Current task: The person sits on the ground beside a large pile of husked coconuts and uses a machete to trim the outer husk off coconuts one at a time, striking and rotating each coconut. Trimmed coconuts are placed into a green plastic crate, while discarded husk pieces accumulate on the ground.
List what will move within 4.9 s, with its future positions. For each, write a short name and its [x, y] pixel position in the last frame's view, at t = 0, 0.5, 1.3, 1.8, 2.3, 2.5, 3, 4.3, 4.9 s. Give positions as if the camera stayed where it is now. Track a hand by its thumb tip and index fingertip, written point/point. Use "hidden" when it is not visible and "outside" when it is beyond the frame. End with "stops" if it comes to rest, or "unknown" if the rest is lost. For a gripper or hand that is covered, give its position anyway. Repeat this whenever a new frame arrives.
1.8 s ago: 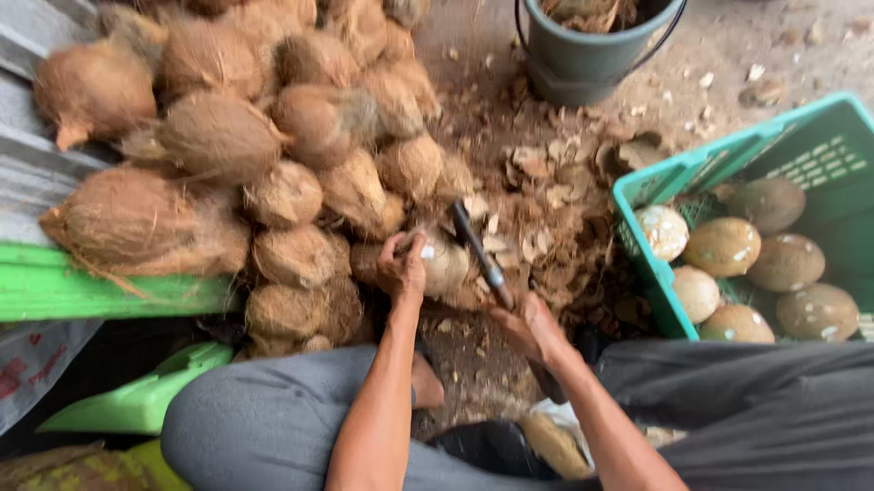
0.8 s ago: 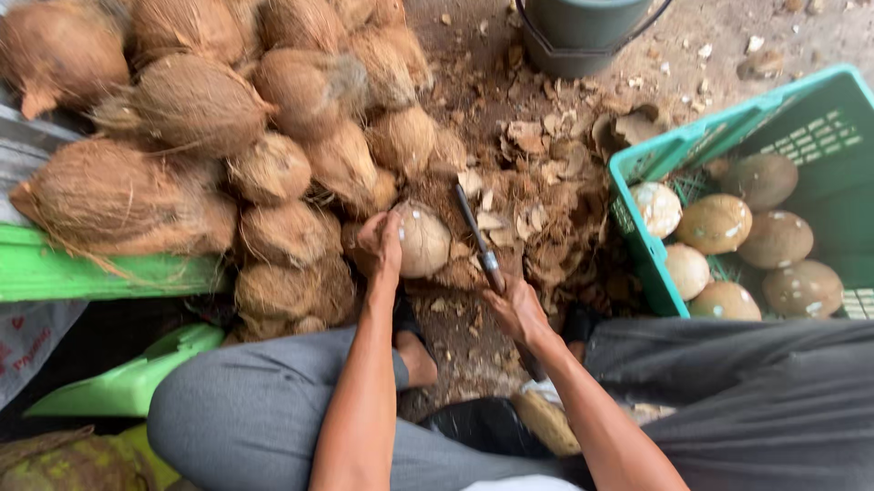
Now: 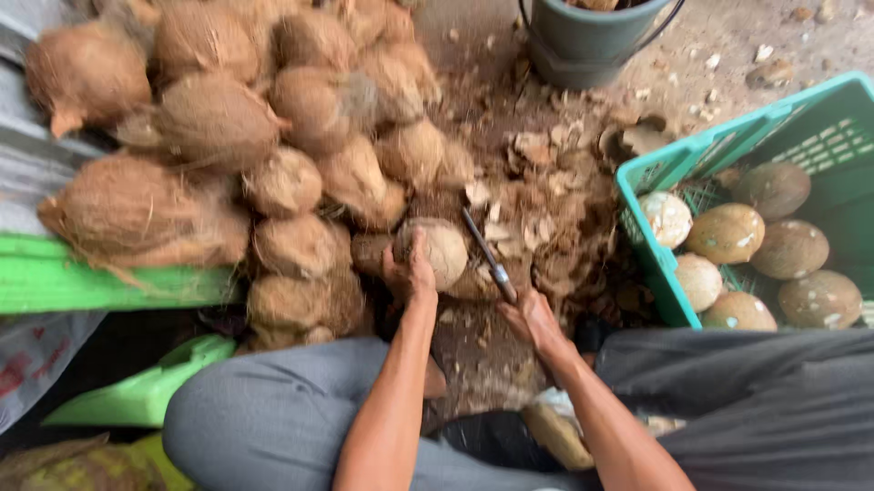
left hand: [419, 226]/[408, 239] [422, 230]/[396, 236] [406, 211]/[409, 225] [416, 211]/[417, 221] [417, 208]/[415, 221] [423, 221]/[427, 235] [433, 226]/[383, 232] [424, 223]/[407, 226] [420, 231]/[409, 230]
right hand: [491, 301]/[508, 311] [491, 298]/[488, 304] [499, 282]/[487, 301] [492, 290]/[502, 309] [499, 298]/[497, 302] [496, 287]/[502, 302] [495, 300]/[502, 312] [487, 287]/[497, 306] [490, 287]/[497, 308]

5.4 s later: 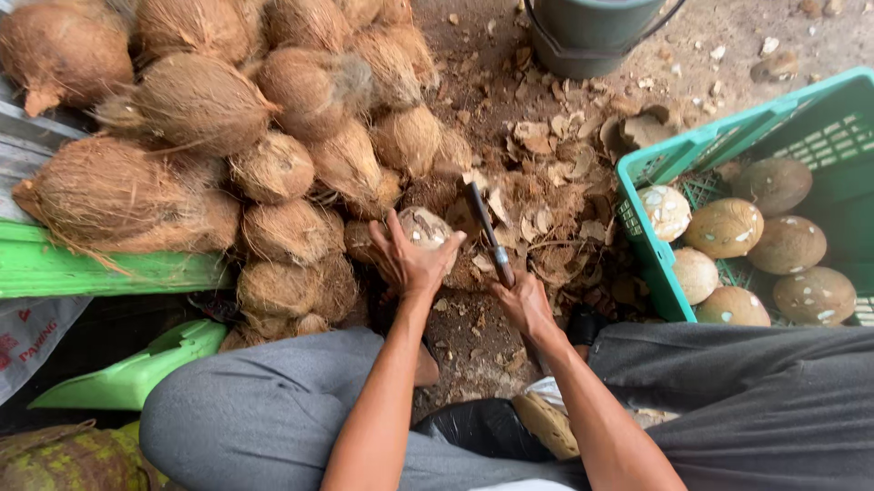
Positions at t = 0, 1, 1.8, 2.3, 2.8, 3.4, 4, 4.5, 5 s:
machete with wooden handle: [500, 256] [491, 253] [513, 239] [490, 256] [497, 268] [498, 250] [496, 252] [496, 255] [485, 262]
pale shelled coconut: [425, 240] [404, 229] [423, 226] [428, 227] [420, 230] [440, 231] [441, 231] [440, 233] [415, 231]
left hand: [458, 234]/[388, 206] [427, 227]/[376, 203] [436, 218]/[392, 194] [415, 201]/[391, 209] [418, 207]/[389, 197] [432, 192]/[426, 208] [422, 201]/[421, 206] [420, 197]/[421, 202] [406, 203]/[369, 202]
right hand: [495, 281]/[496, 292] [496, 284]/[498, 285] [501, 267]/[510, 271] [481, 273]/[487, 277] [497, 290]/[493, 298] [484, 270]/[501, 287] [482, 266]/[494, 287] [484, 278]/[507, 295] [469, 277]/[483, 293]

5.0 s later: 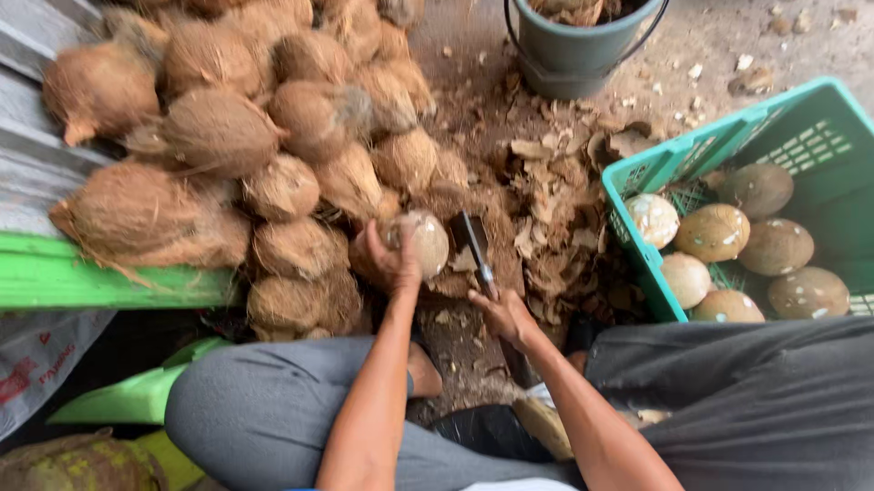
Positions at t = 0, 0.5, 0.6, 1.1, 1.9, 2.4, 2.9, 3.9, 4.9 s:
machete with wooden handle: [486, 276] [582, 222] [563, 229] [490, 269] [508, 269] [496, 255] [483, 273] [484, 255] [545, 215]
pale shelled coconut: [417, 245] [436, 249] [437, 247] [435, 243] [430, 249] [423, 256] [514, 206] [710, 188] [710, 188]
left hand: [408, 220]/[373, 221] [436, 227]/[411, 217] [431, 219]/[411, 220] [413, 213]/[402, 224] [431, 220]/[414, 211] [435, 241]/[403, 227] [518, 195]/[483, 175] [421, 162]/[409, 147] [156, 259]/[149, 262]
right hand: [471, 290]/[485, 305] [561, 243]/[567, 258] [541, 251]/[548, 267] [480, 289]/[488, 300] [508, 289]/[520, 299] [484, 279]/[500, 291] [468, 290]/[486, 298] [468, 277]/[485, 294] [521, 237]/[531, 248]

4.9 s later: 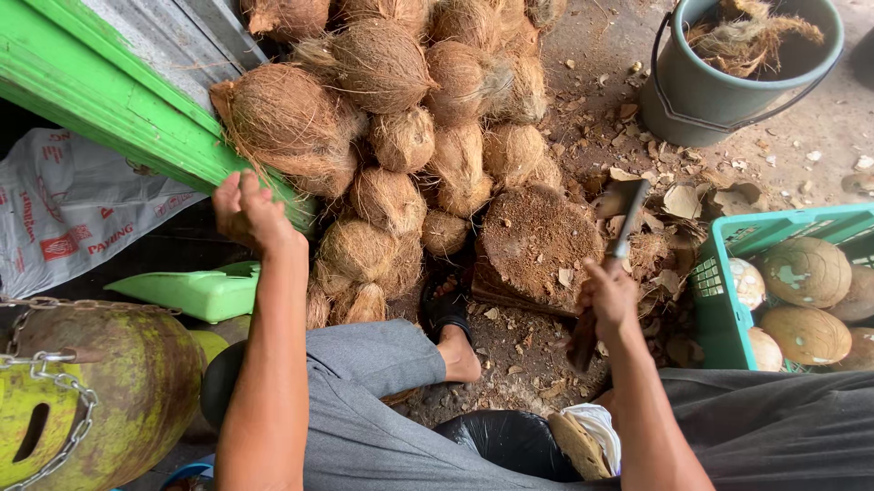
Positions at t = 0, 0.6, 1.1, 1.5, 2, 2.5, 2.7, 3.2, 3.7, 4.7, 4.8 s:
machete with wooden handle: [619, 250] [561, 286] [546, 292] [538, 292] [668, 267] [655, 252] [574, 281] [567, 284] [581, 280] [608, 269] [607, 267]
brown fibrous coconut: [378, 65] [378, 65] [379, 53] [415, 31] [518, 201] [518, 235] [519, 235] [521, 233] [517, 241] [516, 228] [511, 230]
left hand: [251, 170]/[239, 171] [360, 135]/[382, 30] [357, 118]/[357, 15] [408, 105]/outside [511, 235]/[488, 164] [495, 214]/[482, 212] [491, 217]/[471, 209] [503, 216]/[487, 213] [496, 220]/[479, 220] [508, 209]/[468, 182] [505, 212]/[468, 197]
right hand: [587, 263]/[594, 277] [544, 308]/[557, 325] [535, 316]/[548, 334] [531, 315]/[543, 328] [630, 279]/[630, 296] [619, 274]/[618, 292] [561, 292]/[558, 304] [549, 299]/[557, 320] [557, 298]/[561, 314] [583, 287]/[591, 311] [581, 283]/[589, 307]

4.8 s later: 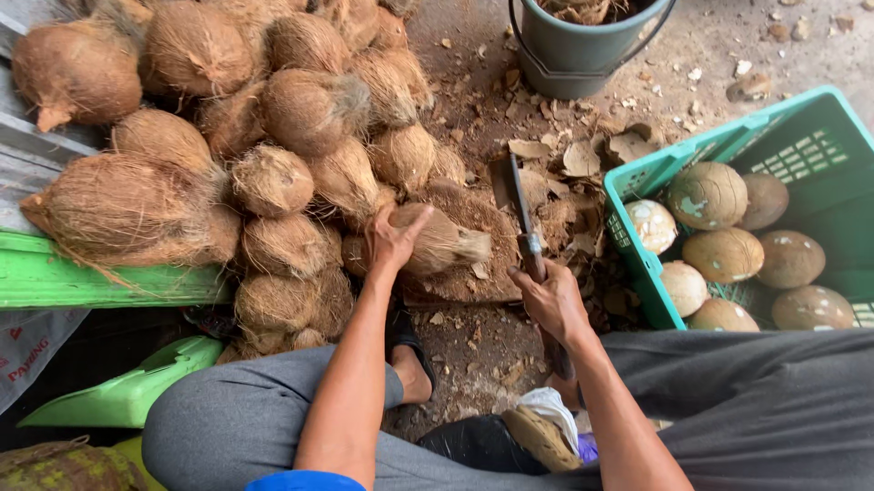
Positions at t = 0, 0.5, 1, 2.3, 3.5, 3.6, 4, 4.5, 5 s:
machete with wooden handle: [530, 244] [494, 277] [508, 267] [486, 275] [454, 273] [459, 267] [490, 258] [514, 246] [510, 239]
brown fibrous coconut: [425, 237] [436, 243] [439, 243] [427, 252] stops
left hand: [427, 213]/[392, 204] [427, 214]/[403, 226] [437, 217]/[415, 216] [425, 227]/[415, 221] [397, 231]/[401, 230] [398, 230]/[402, 231] [403, 228]/[401, 230] [401, 225]/[403, 229] [426, 226]/[411, 228]
right hand: [511, 267]/[525, 287] [494, 291]/[494, 303] [502, 282]/[508, 295] [484, 305]/[493, 313] [485, 300]/[486, 308] [482, 295]/[489, 312] [494, 284]/[502, 303] [525, 274]/[524, 277] [485, 272]/[496, 208]

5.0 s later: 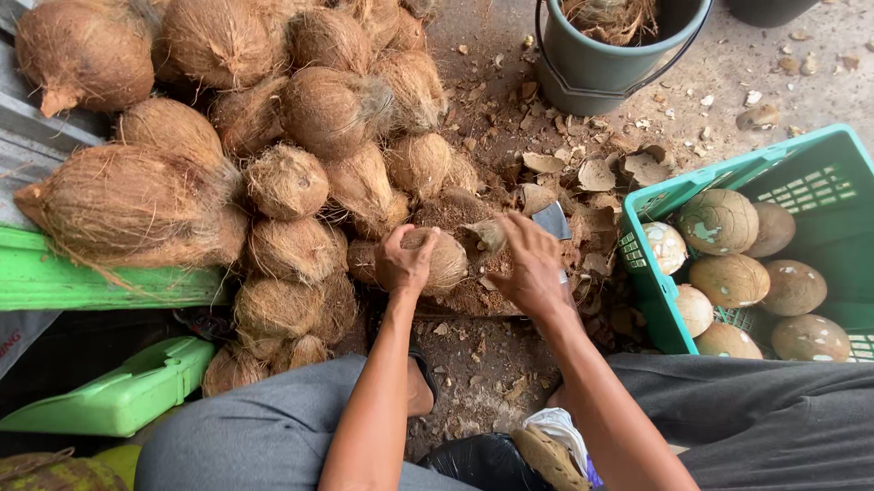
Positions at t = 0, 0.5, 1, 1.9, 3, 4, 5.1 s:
machete with wooden handle: [559, 252] [559, 252] [559, 252] [564, 248] [551, 277] [520, 281] [534, 279]
brown fibrous coconut: [433, 261] [438, 276] [445, 275] [432, 234] [450, 247] stops
tuft of coconut husk: [483, 236] [474, 211] outside [612, 8] stops
left hand: [431, 231]/[414, 231] [452, 264]/[433, 237] [466, 264]/[431, 219] [465, 245]/[399, 205] [431, 216]/[430, 228] [444, 220]/[436, 221] [454, 223]/[446, 229]
right hand: [489, 281]/[504, 217] [495, 205]/[482, 204] outside [542, 263]/[550, 263] [524, 303]/[526, 305] [501, 298]/[514, 310] [511, 299]/[516, 314]

